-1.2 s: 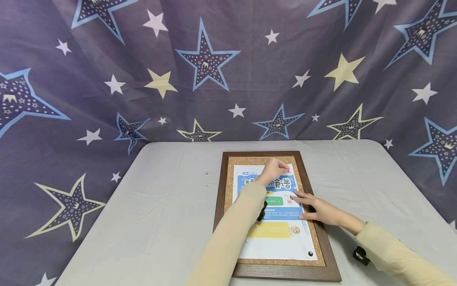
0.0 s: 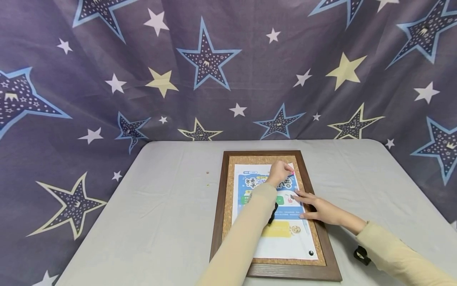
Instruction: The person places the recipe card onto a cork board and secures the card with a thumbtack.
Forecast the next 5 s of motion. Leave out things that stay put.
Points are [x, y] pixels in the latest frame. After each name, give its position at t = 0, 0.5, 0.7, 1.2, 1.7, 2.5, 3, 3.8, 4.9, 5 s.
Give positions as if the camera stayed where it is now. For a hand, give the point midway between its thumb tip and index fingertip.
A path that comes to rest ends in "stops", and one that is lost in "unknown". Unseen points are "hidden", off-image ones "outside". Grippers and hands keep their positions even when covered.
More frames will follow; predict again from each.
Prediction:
left hand: [288, 171] [290, 171] [289, 171] [288, 171] [288, 172] [287, 171] [288, 170] [280, 173] [252, 171] [251, 171]

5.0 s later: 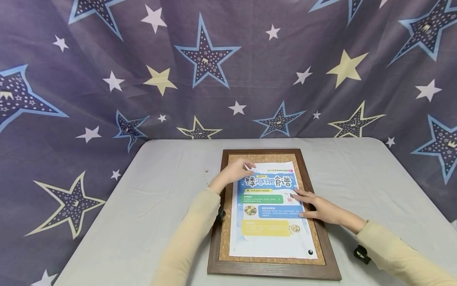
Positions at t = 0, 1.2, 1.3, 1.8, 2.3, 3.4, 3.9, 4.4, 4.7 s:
left hand: [250, 170] [212, 178] [210, 179] [204, 183] [203, 184] [204, 185] [204, 184] [205, 181] [206, 180]

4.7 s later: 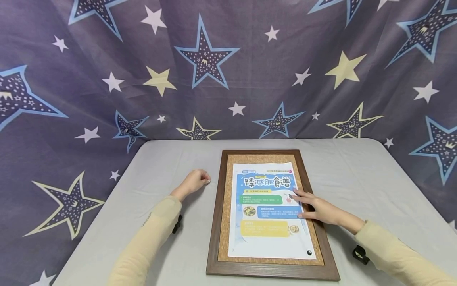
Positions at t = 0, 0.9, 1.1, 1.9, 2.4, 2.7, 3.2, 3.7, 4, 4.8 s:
white thumbtack: [210, 181] [221, 174] [224, 173] [233, 171] stops
left hand: [205, 180] [217, 172] [221, 171] [229, 169] stops

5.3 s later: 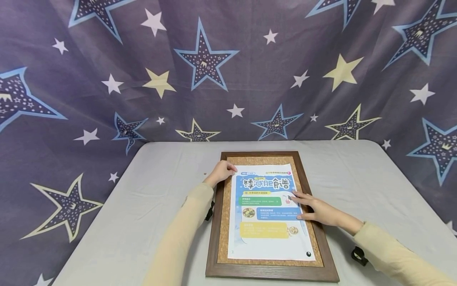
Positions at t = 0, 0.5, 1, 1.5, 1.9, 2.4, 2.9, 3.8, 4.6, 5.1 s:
left hand: [232, 171] [229, 170] [224, 169] [214, 169] [209, 169] [204, 170] [202, 172] stops

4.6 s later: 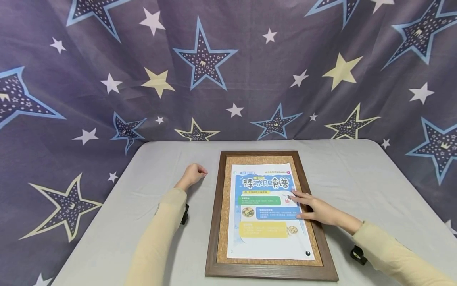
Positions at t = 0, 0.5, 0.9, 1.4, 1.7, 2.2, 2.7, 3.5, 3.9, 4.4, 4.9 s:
orange thumbtack: [205, 174] [205, 175] [206, 177] [207, 180] [209, 183] [215, 189] [221, 200] [229, 226] [230, 236] [231, 244] [232, 250]
left hand: [203, 173] [202, 174] [204, 175] [204, 179] [204, 182] [210, 188] [217, 200] [224, 224] [225, 234] [226, 242] [227, 248]

